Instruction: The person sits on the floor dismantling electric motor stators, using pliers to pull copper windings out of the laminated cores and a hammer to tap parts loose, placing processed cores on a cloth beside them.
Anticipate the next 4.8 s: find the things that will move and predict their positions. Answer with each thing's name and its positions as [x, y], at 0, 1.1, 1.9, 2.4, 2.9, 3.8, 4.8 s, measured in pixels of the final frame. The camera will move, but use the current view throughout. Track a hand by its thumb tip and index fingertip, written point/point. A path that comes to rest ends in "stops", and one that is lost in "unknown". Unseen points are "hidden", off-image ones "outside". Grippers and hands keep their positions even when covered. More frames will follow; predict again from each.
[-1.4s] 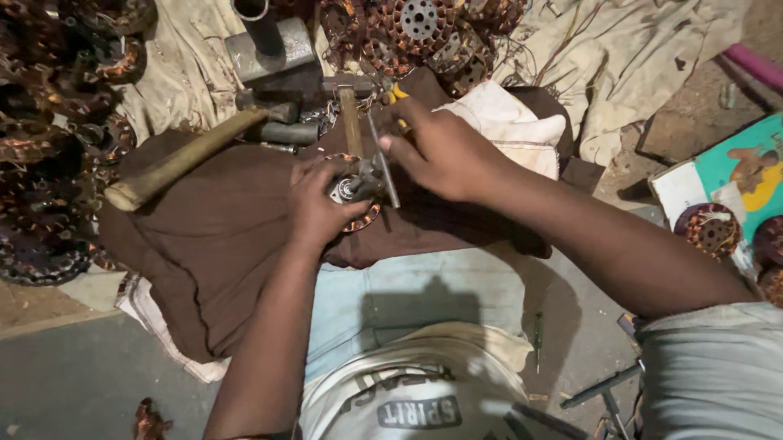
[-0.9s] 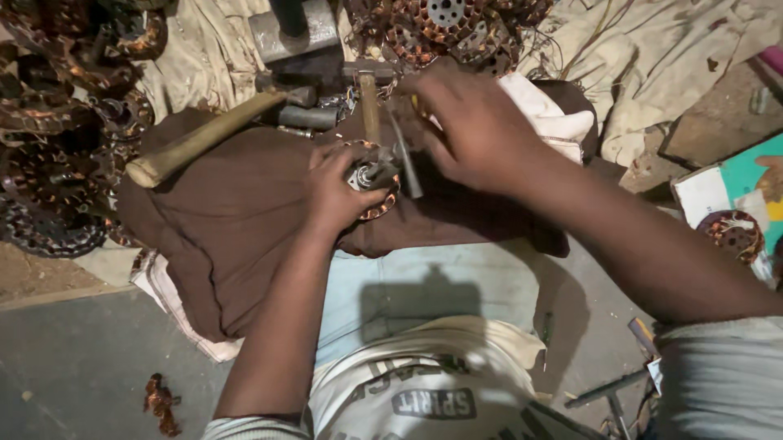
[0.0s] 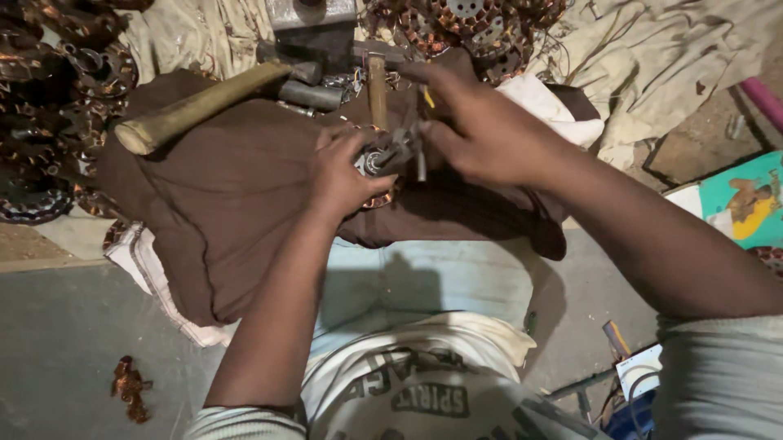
left hand: [389, 176]/[378, 137] [393, 179]/[377, 135] [401, 184]/[381, 132] [407, 183]/[386, 130] [410, 183]/[391, 131] stops
right hand: [424, 136]/[400, 74] [429, 137]/[428, 75] [434, 121]/[414, 82] [434, 127]/[419, 67] [437, 169]/[420, 48] [436, 149]/[406, 97] [441, 152]/[424, 110]

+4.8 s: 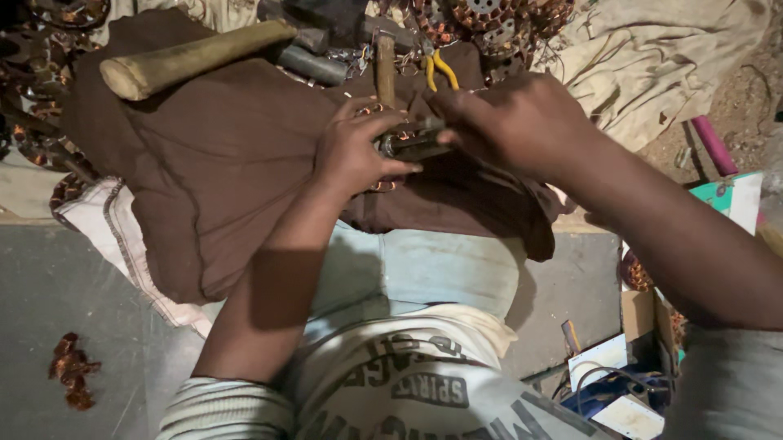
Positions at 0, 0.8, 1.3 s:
metal bearing puller with T-handle: [423, 144] [441, 148] hidden
left hand: [413, 169]/[401, 115] [444, 170]/[443, 118] [424, 158]/[439, 152]
right hand: [457, 143]/[445, 98] [496, 152]/[465, 137] [416, 213]/[384, 199]

